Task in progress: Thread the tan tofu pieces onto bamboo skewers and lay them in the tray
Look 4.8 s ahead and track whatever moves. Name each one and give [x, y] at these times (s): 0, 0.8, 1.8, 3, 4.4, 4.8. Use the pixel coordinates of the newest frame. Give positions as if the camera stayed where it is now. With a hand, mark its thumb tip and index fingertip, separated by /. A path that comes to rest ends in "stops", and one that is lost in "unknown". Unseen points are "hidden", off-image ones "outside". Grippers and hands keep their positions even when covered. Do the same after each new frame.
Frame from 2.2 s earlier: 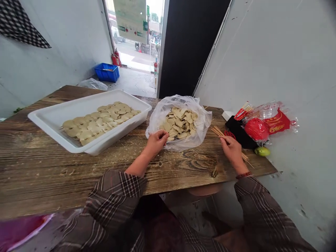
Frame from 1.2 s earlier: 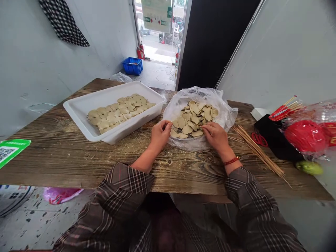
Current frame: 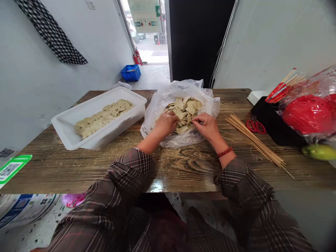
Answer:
bamboo skewer: [215, 130] [187, 150] [172, 142] [177, 139] stops
bamboo skewer: [222, 132] [207, 135] [249, 145] [247, 152] stops
left hand: [176, 122]/[180, 123] [160, 122]/[160, 120] [158, 122]/[159, 119] [157, 122]/[157, 121] [161, 124]/[160, 123] [158, 122]/[157, 122]
right hand: [194, 121]/[191, 122] [186, 126]/[185, 128] [230, 131]/[228, 126] [168, 136]/[162, 132] [169, 133]/[166, 134] [168, 134]/[166, 135]

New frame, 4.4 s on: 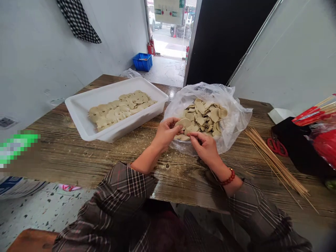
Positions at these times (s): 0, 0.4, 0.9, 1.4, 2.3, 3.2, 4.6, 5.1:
bamboo skewer: [198, 146] [196, 144] [195, 145] [198, 147] [199, 148] [215, 131] [193, 135] [188, 140]
tan tofu slice: [184, 124] [183, 124] [184, 126] [187, 126] [189, 129] [205, 118] [186, 129] [182, 135]
tan tofu slice: hidden hidden hidden hidden hidden [184, 123] [175, 116] [169, 114]
left hand: [187, 126]/[183, 124] [184, 124]/[181, 123] [185, 125]/[181, 125] [187, 126]/[184, 126] [191, 126]/[187, 132] [185, 126]/[185, 128] [174, 115]/[171, 115] [168, 114]/[166, 114]
right hand: [191, 137]/[186, 137] [191, 138]/[186, 138] [191, 138]/[186, 138] [191, 137]/[187, 138] [192, 135]/[190, 139] [209, 124]/[205, 124] [194, 137]/[190, 138] [190, 142]/[186, 142]

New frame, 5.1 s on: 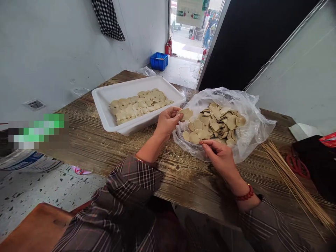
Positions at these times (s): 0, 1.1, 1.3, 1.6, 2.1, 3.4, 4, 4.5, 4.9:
tan tofu slice: [196, 137] [196, 137] [195, 136] [196, 136] [195, 137] [195, 137] [197, 135] [191, 130] [192, 130]
tan tofu slice: [185, 114] [188, 115] [188, 115] [189, 116] [189, 117] [190, 119] [196, 122] [190, 119] [192, 119]
left hand: [185, 114]/[183, 114] [188, 116]/[184, 116] [188, 115]/[185, 116] [190, 118]/[187, 118] [188, 118]/[184, 116] [189, 120]/[186, 119] [194, 119]/[194, 120] [192, 118]/[192, 117] [194, 119]/[194, 119]

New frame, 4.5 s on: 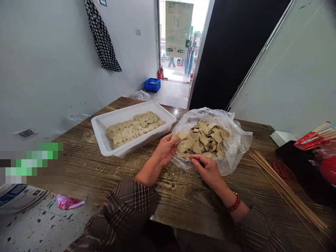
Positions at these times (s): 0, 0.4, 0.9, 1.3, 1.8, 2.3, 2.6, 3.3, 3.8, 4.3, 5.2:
bamboo skewer: [190, 157] [192, 155] [198, 154] [214, 144] [211, 145] [208, 146] [207, 147] [196, 158] [197, 160] stops
tan tofu slice: [184, 147] [185, 147] [193, 149] [210, 139] [206, 141] [203, 141] [201, 143] [191, 154] [192, 157] stops
tan tofu slice: [181, 137] [183, 137] [192, 142] [209, 134] [205, 136] [202, 135] [199, 138] [187, 148] [189, 151] stops
left hand: [183, 137]/[183, 135] [184, 137]/[186, 137] [189, 139]/[190, 139] [184, 143]/[186, 142] [192, 148]/[193, 143] [188, 140]/[189, 141] [180, 133]/[179, 134] [174, 132]/[171, 131] [175, 132]/[172, 131] [179, 132]/[175, 132] [179, 131]/[177, 132]
right hand: [192, 160]/[188, 158] [194, 158]/[190, 158] [199, 154]/[197, 157] [214, 145]/[211, 147] [211, 146]/[208, 148] [208, 147]/[205, 148] [207, 149]/[204, 151] [199, 161]/[195, 162] stops

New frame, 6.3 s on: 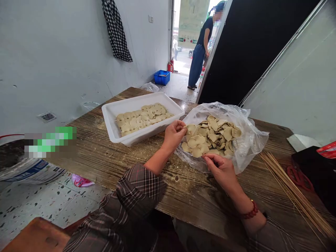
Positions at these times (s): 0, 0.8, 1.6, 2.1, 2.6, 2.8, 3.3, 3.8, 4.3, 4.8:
bamboo skewer: [203, 155] [203, 155] [200, 154] [202, 154] [203, 152] [205, 150] [206, 152] [207, 152] [204, 153] [213, 149]
tan tofu slice: [198, 152] [197, 150] [195, 148] [197, 148] [198, 147] [200, 144] [202, 145] [203, 146] [200, 148] [209, 144]
tan tofu slice: [194, 145] [195, 143] [193, 141] [196, 143] [197, 142] [199, 140] [200, 139] [201, 141] [198, 143] [207, 139]
tan tofu slice: [191, 130] [195, 131] [190, 131] [193, 135] [194, 135] [197, 133] [197, 132] [197, 133] [196, 135] [205, 130]
left hand: [189, 129]/[186, 128] [193, 132]/[189, 130] [194, 128]/[194, 128] [196, 129]/[196, 129] [198, 130]/[199, 130] [196, 129]/[200, 131] [205, 138]/[205, 137] [205, 136]/[205, 136] [198, 130]/[199, 131] [193, 126]/[193, 128]
right hand: [205, 157]/[202, 158] [204, 156]/[200, 159] [203, 157]/[198, 158] [206, 156]/[201, 156] [206, 154]/[202, 155] [208, 153]/[204, 154] [207, 153]/[203, 155] [208, 152]/[204, 157] [205, 154]/[203, 158] [214, 151]/[210, 153]

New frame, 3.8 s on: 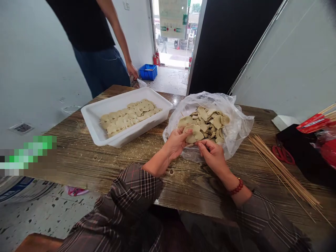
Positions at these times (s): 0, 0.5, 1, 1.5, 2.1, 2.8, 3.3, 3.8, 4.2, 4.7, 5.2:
bamboo skewer: [197, 143] [195, 145] [204, 139] [211, 135] [210, 134] [200, 143] [197, 146] [194, 150] stops
tan tofu slice: [193, 138] [191, 140] [200, 135] [208, 131] [207, 130] [197, 139] [192, 142] [190, 146] stops
tan tofu slice: [191, 133] [188, 136] [197, 130] [206, 126] [205, 125] [194, 133] [189, 137] [187, 141] stops
tan tofu slice: [186, 125] [186, 128] [194, 122] [205, 120] [204, 118] [190, 125] [185, 129] [182, 133] stops
tan tofu slice: hidden hidden hidden [180, 131] [181, 129] [173, 121] [170, 120] [167, 117] [169, 116] [171, 118] [170, 118]
left hand: [194, 128]/[194, 128] [186, 122]/[188, 123] [182, 120]/[182, 121] [181, 143]/[184, 141] [181, 139]/[181, 143] [174, 121]/[172, 119] [174, 120]/[170, 118] [169, 116]/[164, 115] [169, 116]/[166, 115] [174, 117]/[169, 118] [171, 117]/[167, 117]
right hand: [198, 143]/[196, 149] [196, 145]/[195, 150] [204, 141]/[201, 144] [212, 136]/[208, 137] [211, 136]/[207, 137] [203, 144]/[199, 146] [199, 149]/[196, 151] [196, 152]/[193, 154] stops

